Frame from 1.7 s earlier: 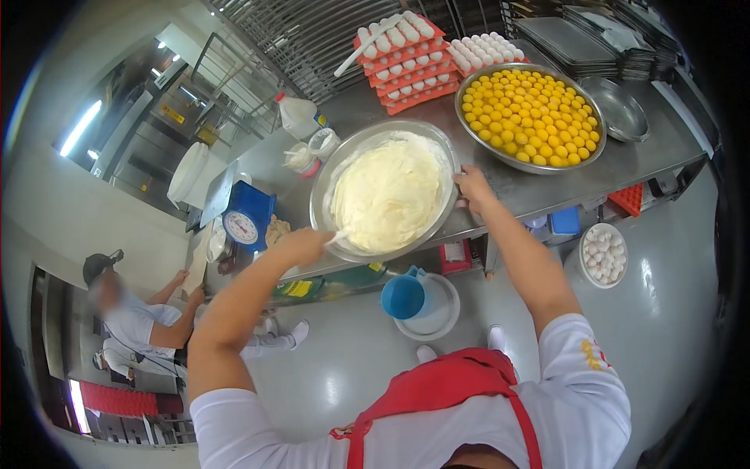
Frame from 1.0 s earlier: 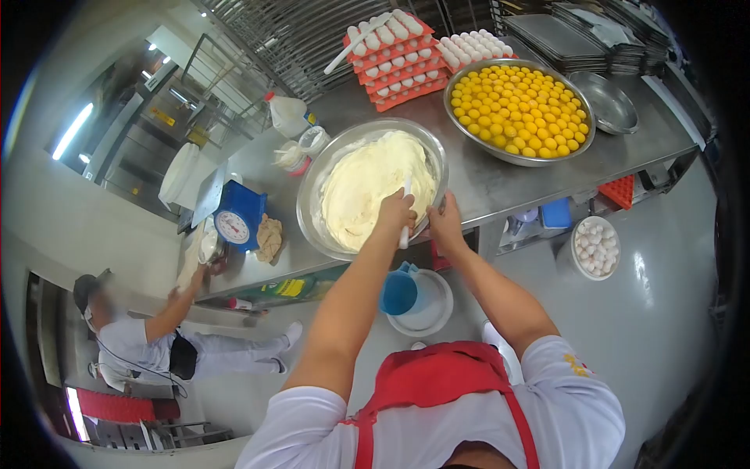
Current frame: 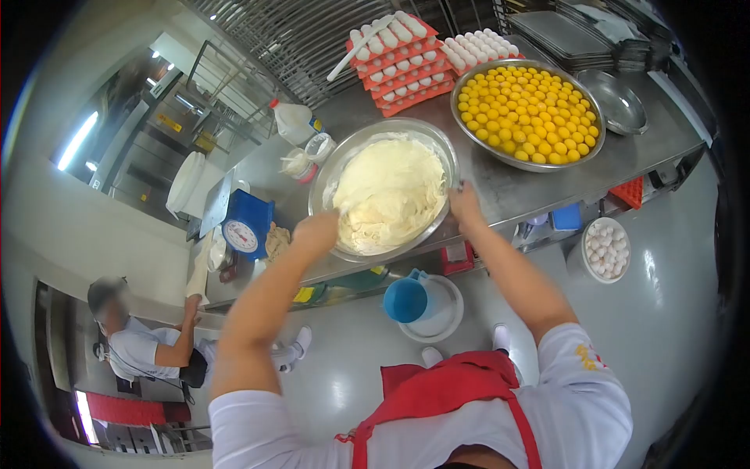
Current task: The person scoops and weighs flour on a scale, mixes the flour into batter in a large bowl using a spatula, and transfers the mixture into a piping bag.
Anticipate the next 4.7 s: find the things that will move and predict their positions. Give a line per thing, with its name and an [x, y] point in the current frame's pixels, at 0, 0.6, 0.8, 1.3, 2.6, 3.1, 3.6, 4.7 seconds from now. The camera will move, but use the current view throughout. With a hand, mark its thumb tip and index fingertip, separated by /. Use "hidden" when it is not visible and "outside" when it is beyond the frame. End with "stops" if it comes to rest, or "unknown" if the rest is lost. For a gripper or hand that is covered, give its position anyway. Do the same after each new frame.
white plastic spatula: [335, 218] [397, 219] [337, 227] [348, 223] [352, 225] [397, 224] [339, 233] [387, 232]
left hand: [331, 229]/[337, 211] [404, 216]/[401, 205] [331, 243]/[334, 225] [347, 233]/[349, 216] [350, 238]/[352, 218] [404, 219]/[407, 206] [327, 242]/[334, 225] [392, 241]/[399, 228]
right hand: [446, 188]/[453, 178] [446, 205]/[451, 190] [446, 181]/[455, 176] [436, 207]/[437, 198] [439, 206]/[444, 193] [441, 202]/[447, 180] [447, 163]/[454, 149] [448, 191]/[451, 169]

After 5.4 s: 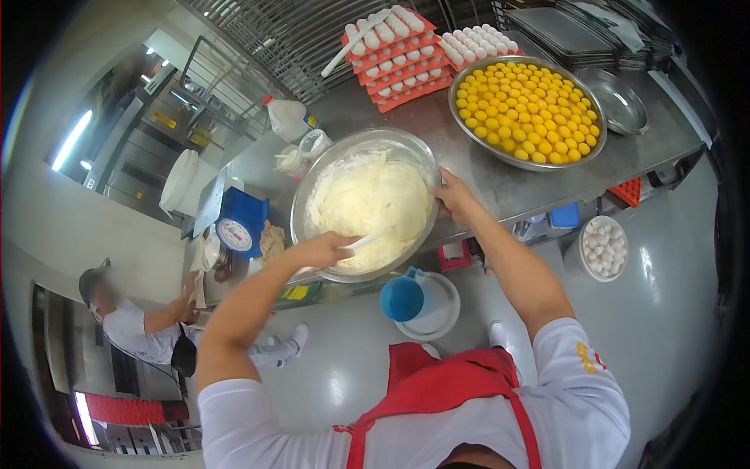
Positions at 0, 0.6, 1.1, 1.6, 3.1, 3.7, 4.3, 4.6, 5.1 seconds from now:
white plastic spatula: [349, 246] [345, 226] [389, 220] [323, 254] [357, 222] [345, 272] [338, 265] [330, 250] [371, 245]
left hand: [345, 256]/[359, 239] [343, 237]/[342, 219] [396, 216]/[398, 203] [314, 266]/[323, 249] [364, 224]/[363, 214] [358, 254]/[362, 238] [332, 277]/[340, 253] [340, 263]/[339, 240] [373, 249]/[376, 233]
right hand: [431, 190]/[431, 170] [445, 196]/[456, 181] [438, 197]/[440, 177] [430, 176]/[431, 167] [436, 223]/[442, 201] [431, 196]/[430, 192] [429, 204]/[428, 206] [428, 220]/[429, 217] [422, 203]/[420, 200]

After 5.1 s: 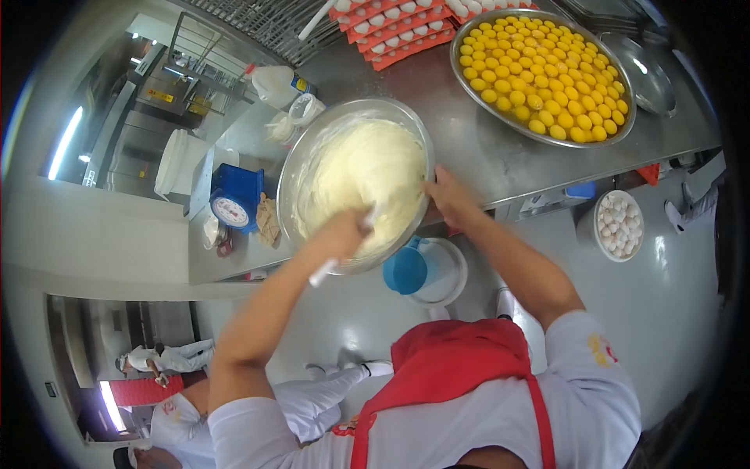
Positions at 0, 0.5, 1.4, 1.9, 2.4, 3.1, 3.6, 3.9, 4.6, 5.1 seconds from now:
large steel mixing bowl of batter: [356, 186] [366, 173] [369, 178] [362, 170] [365, 166] [368, 160] stops
white plastic spatula: [361, 229] [328, 204] [351, 184] [342, 235] [359, 224] [356, 236] stops
crumpled beige rag: [267, 219] [267, 219] [267, 219] [267, 219] [267, 219] [267, 219] [270, 205] [273, 207] [246, 221] [260, 222]
left hand: [361, 238]/[366, 217] [329, 235]/[329, 210] [346, 199]/[349, 175] [332, 250]/[338, 229] [373, 234]/[376, 218] [250, 241]/[252, 246] [273, 211]/[265, 200] [266, 205]/[271, 209] [241, 226]/[239, 217] [312, 259]/[317, 235]
right hand: [418, 181]/[418, 175] [428, 191]/[430, 184] [433, 193]/[436, 184] [429, 171]/[433, 169] [416, 204]/[422, 191] [547, 335]/[543, 345] [476, 292]/[479, 291] [358, 282]/[355, 274] [246, 264]/[238, 247] [432, 227]/[442, 213]

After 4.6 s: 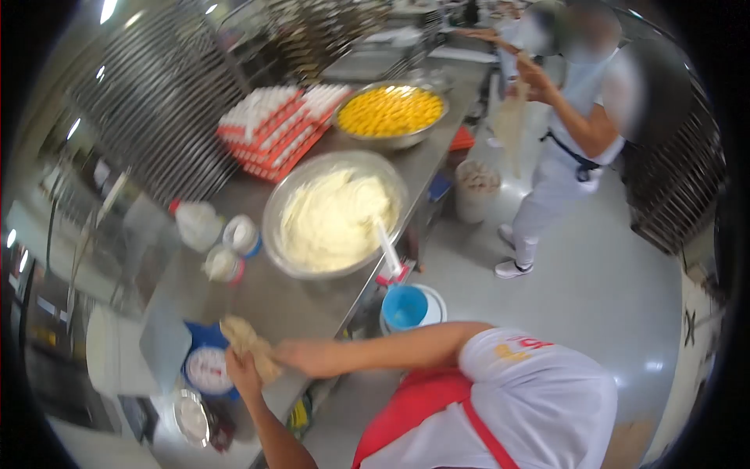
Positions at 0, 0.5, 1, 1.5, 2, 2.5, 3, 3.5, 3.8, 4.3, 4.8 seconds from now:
crumpled beige rag: [250, 347] [263, 345] [263, 345] [263, 345] [265, 345] [256, 346] stops
left hand: [248, 354]/[239, 345] [386, 243]/[368, 238] [379, 256]/[364, 245] [275, 342]/[271, 343] [278, 344]/[271, 342] [267, 351]/[261, 347] stops
right hand: [296, 369]/[273, 356] [419, 196]/[416, 187] [399, 187]/[394, 188] [401, 188]/[403, 183] [414, 207]/[410, 213] [395, 234]/[392, 239] [396, 231]/[395, 234] [393, 234]/[395, 240] [393, 233]/[396, 240] [408, 234]/[410, 249] [303, 400]/[250, 368]

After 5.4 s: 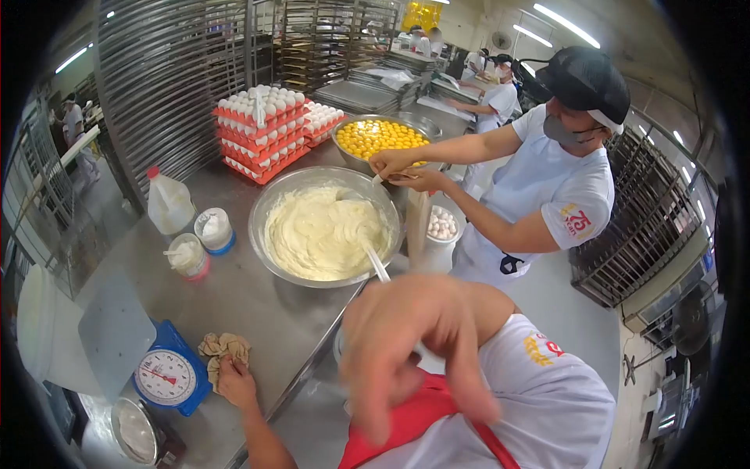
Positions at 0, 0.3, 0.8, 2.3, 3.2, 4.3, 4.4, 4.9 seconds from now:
large steel mixing bowl of batter: [325, 226] [325, 226] [325, 226] [308, 234] [259, 248] [326, 240] [325, 246] [339, 258]
white plastic spatula: [374, 258] [374, 258] hidden [278, 265] [281, 272] [292, 256] [321, 280] [323, 263]
left hand: [236, 362]/[229, 360] [235, 360]/[228, 357] [225, 362]/[217, 355] [246, 269]/[259, 266] [254, 282]/[261, 276] [269, 273]/[274, 261] [300, 288]/[311, 278] [313, 280]/[310, 261]
right hand: [508, 422]/[393, 426] [450, 316]/[380, 297] [422, 256]/[416, 254] [340, 302]/[345, 300] [181, 412]/[150, 361] [390, 258]/[389, 254] [385, 246]/[378, 239] [384, 293]/[387, 279]

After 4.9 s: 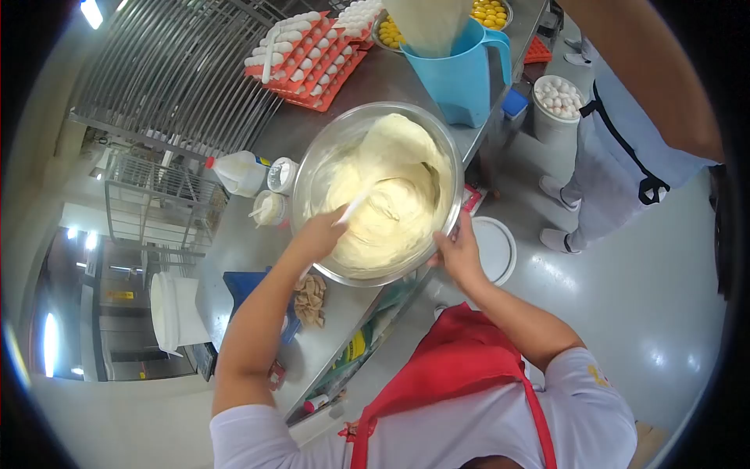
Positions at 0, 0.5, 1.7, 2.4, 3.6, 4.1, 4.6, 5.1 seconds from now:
large steel mixing bowl of batter: [376, 193] [372, 198] [366, 200] [372, 198] [365, 207] stops
white plastic spatula: [350, 209] [377, 252] [376, 250] [366, 225] [360, 219] [341, 263] [341, 220] [382, 251]
left hand: [344, 229]/[346, 204] [361, 270]/[369, 245] [365, 261]/[373, 236] [365, 245]/[365, 216] [353, 253]/[357, 225] [348, 272]/[350, 242] [341, 247]/[342, 229] [380, 267]/[384, 240]
right hand: [436, 231]/[448, 206] [437, 195]/[430, 193] [434, 204]/[435, 213] [435, 228]/[430, 228] [430, 221]/[430, 224] [438, 214]/[437, 210] [425, 250]/[420, 249] [434, 204]/[429, 202]

